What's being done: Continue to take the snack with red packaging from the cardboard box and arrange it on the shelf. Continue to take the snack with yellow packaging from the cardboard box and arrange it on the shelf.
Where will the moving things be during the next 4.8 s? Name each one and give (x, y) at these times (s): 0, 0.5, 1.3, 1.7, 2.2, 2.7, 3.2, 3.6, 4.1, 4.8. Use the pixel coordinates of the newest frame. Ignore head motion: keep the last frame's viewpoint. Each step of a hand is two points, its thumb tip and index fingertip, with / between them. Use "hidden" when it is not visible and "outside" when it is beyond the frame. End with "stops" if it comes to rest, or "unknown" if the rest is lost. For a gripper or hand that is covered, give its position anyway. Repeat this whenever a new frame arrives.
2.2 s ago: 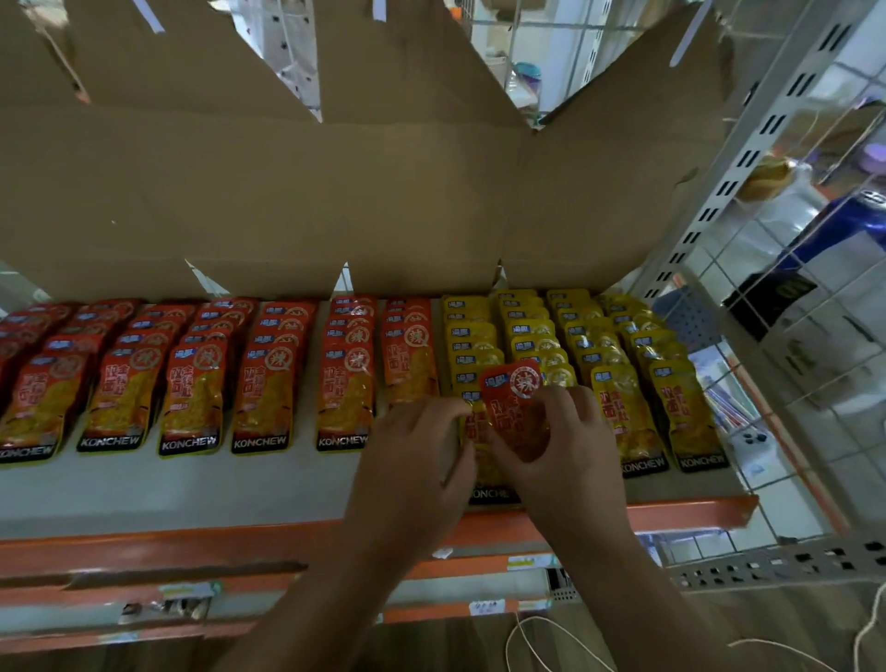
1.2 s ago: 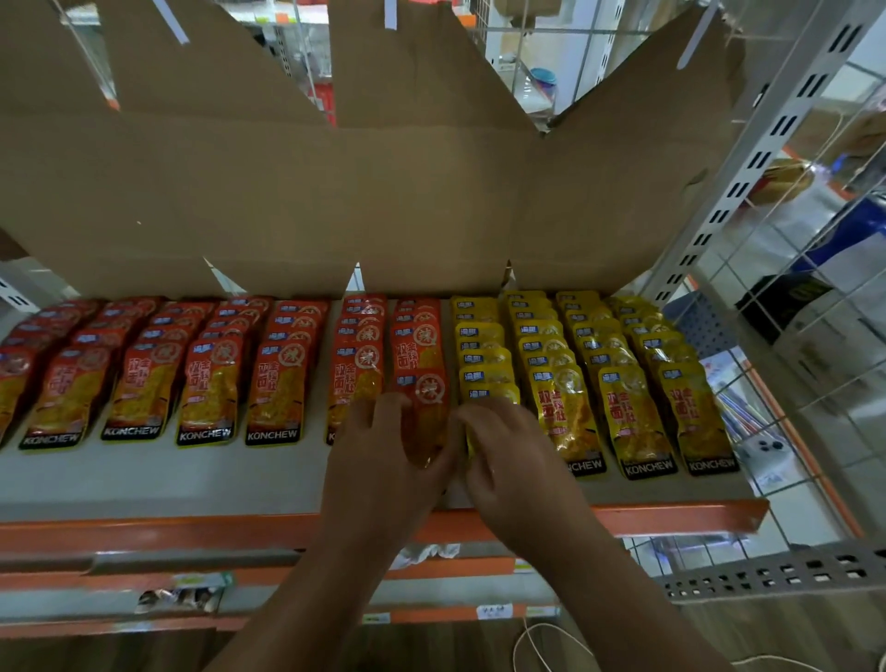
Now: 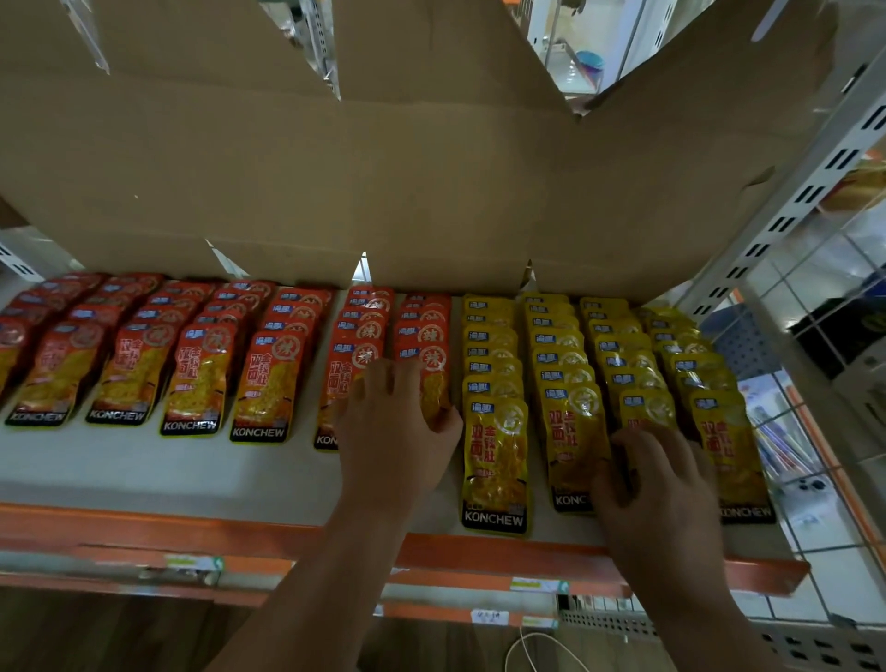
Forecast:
left hand: (454, 409)/(416, 371) (457, 405)/(421, 373) (443, 444)/(428, 396) (98, 470)/(72, 354) unknown
right hand: (605, 464)/(616, 443) (607, 467)/(617, 446) (591, 477)/(602, 456) (173, 476)/(224, 343) unknown

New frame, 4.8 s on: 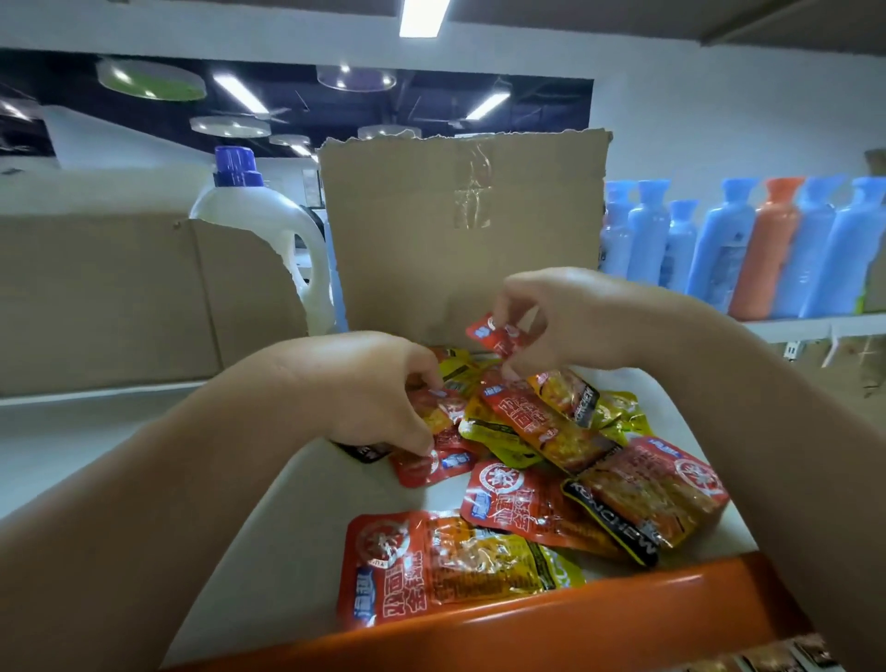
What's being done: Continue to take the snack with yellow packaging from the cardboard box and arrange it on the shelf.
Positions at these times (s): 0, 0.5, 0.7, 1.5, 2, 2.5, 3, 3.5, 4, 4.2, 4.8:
red snack packet: (533, 363) (519, 308) (602, 288) outside outside outside outside outside outside outside outside
red snack packet: (426, 413) (429, 338) (502, 307) outside outside outside outside outside outside stops
left hand: (438, 442)/(448, 386) (421, 377)/(452, 324) (515, 372)/(539, 296) outside outside outside outside outside outside stops
right hand: (496, 379)/(497, 330) (492, 314)/(489, 270) (573, 294)/(584, 232) outside outside outside outside outside outside stops

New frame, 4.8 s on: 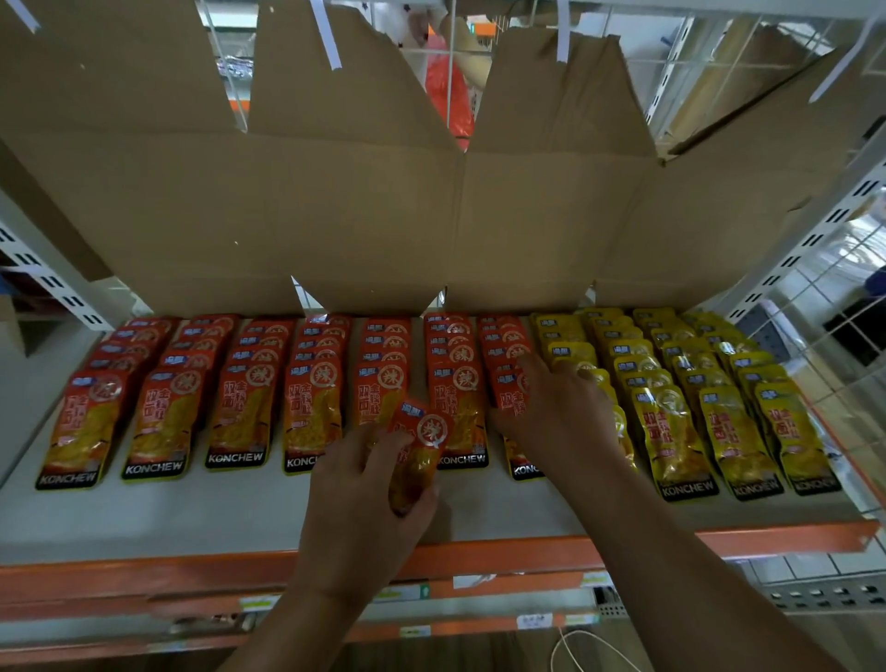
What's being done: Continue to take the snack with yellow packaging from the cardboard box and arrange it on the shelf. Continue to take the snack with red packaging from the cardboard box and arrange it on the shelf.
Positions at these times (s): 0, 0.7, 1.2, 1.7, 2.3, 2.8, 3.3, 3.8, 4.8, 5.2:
red snack packet: (516, 416) (516, 417) (517, 416) (543, 421) (543, 421) (543, 421) (543, 421) (543, 421) hidden hidden
red snack packet: (414, 454) (416, 453) (414, 453) (324, 451) (105, 441) (61, 437) (58, 438) (59, 440) outside outside
left hand: (436, 494)/(409, 441) (437, 493)/(407, 440) (435, 491)/(406, 440) (352, 478)/(313, 434) (142, 467)/(104, 431) (101, 450)/(60, 422) stops
right hand: (480, 403)/(523, 357) (483, 402)/(524, 361) (483, 398)/(526, 356) (401, 403)/(414, 390) (222, 413)/(240, 380) (206, 409)/(223, 379) (170, 425)/(184, 405) (168, 430)/(182, 410) unknown

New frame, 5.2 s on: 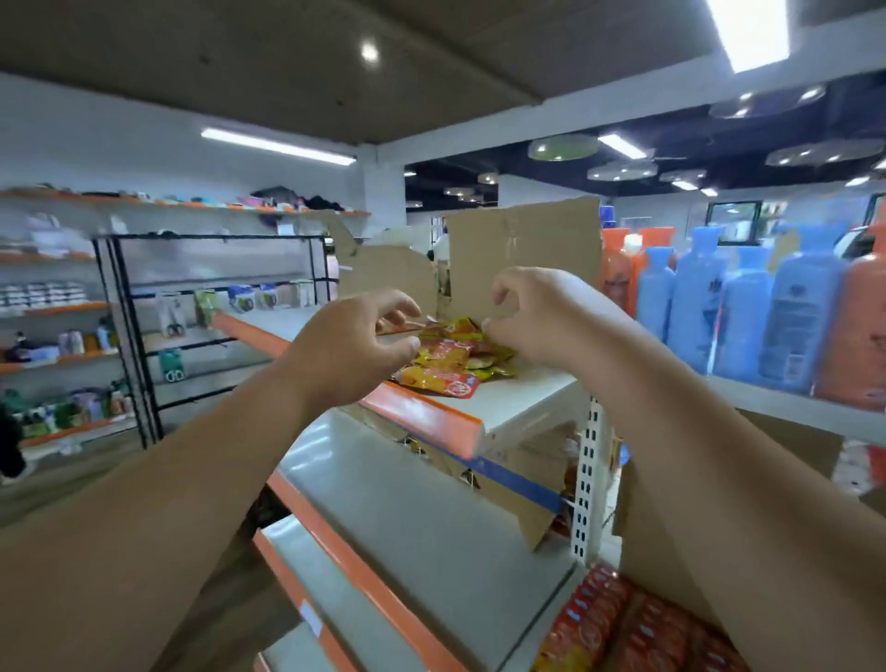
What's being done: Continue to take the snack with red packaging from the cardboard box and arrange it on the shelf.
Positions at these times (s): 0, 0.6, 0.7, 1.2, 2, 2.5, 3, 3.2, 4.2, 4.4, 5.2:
red snack packet: (393, 331) (393, 331) (393, 331) (393, 331) (387, 330) (388, 321) (389, 332) (390, 333) (378, 303) (397, 342) (666, 618)
red snack packet: hidden hidden hidden (387, 315) (411, 320) (414, 327) (413, 335) (413, 333) (407, 327) (434, 391) outside
left hand: (420, 340)/(423, 316) (305, 312)/(313, 302) (310, 309)/(317, 300) (355, 304)/(360, 299) (375, 326)/(387, 325) (373, 307)/(390, 312) (378, 332)/(394, 321) (382, 331)/(401, 318) (359, 321)/(379, 302) (374, 367)/(403, 340) outside/(678, 616)
right hand: (487, 321)/(496, 307) (367, 293)/(383, 295) (369, 295)/(386, 297) (388, 284)/(411, 281) (415, 328)/(420, 326) (420, 313)/(426, 321) (398, 339)/(422, 330) (400, 335)/(420, 330) (400, 325)/(419, 312) (410, 372)/(459, 355) outside

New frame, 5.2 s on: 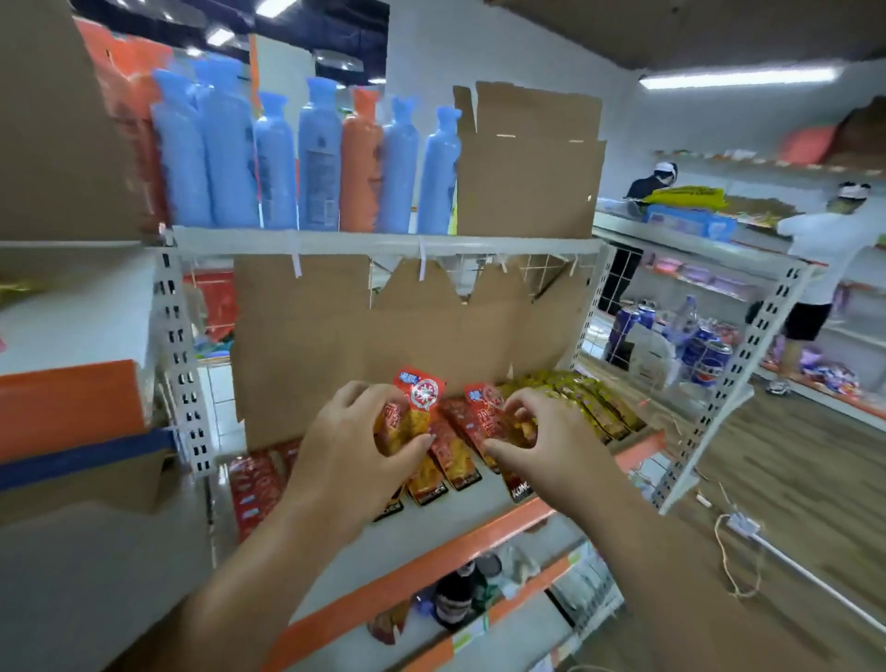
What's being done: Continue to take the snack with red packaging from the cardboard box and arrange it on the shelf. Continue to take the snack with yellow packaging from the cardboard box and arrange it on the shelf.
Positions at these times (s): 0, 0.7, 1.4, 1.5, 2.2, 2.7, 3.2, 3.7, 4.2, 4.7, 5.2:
red snack packet: (407, 413) (348, 493) (342, 496) (342, 496) (353, 486) (353, 486) (353, 486) (353, 486) (353, 486) (353, 486) hidden
red snack packet: (498, 432) (403, 490) (404, 486) (404, 486) (398, 489) (388, 492) (385, 483) (383, 482) (387, 482) (396, 480) hidden
left hand: (429, 438)/(411, 406) (368, 503)/(330, 498) (356, 500)/(311, 504) (356, 501)/(310, 505) (389, 501)/(380, 498) (403, 504)/(368, 486) (402, 485)/(361, 475) (399, 485)/(357, 478) (401, 483)/(361, 476) (402, 491)/(369, 470) (192, 467)/(149, 405)
right hand: (482, 443)/(500, 417) (389, 503)/(401, 481) (402, 500)/(407, 479) (401, 502)/(409, 482) (394, 502)/(399, 478) (412, 506)/(396, 493) (426, 486)/(422, 480) (430, 489)/(426, 485) (432, 488)/(428, 484) (411, 489)/(401, 477) (252, 428)/(234, 389)

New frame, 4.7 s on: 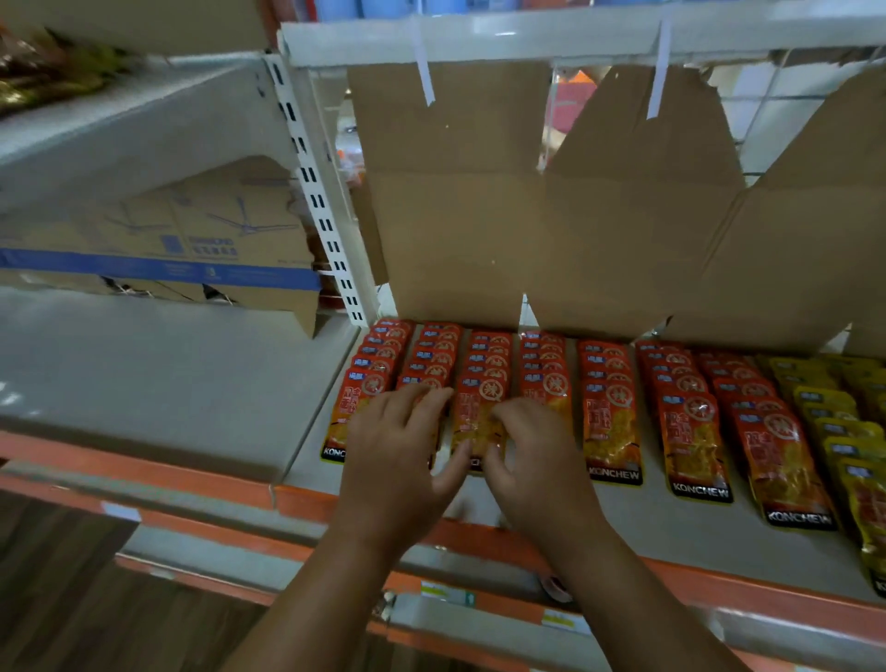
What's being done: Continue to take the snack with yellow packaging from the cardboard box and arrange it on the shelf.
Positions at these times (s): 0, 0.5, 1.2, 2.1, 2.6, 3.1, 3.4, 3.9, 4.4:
red snack packet: hidden hidden outside (36, 109) outside outside (18, 78) outside outside
left hand: (464, 440)/(443, 392) outside outside outside outside outside outside outside outside
right hand: (490, 442)/(487, 420) (55, 287)/(13, 221) outside outside/(2, 52) outside outside outside outside outside

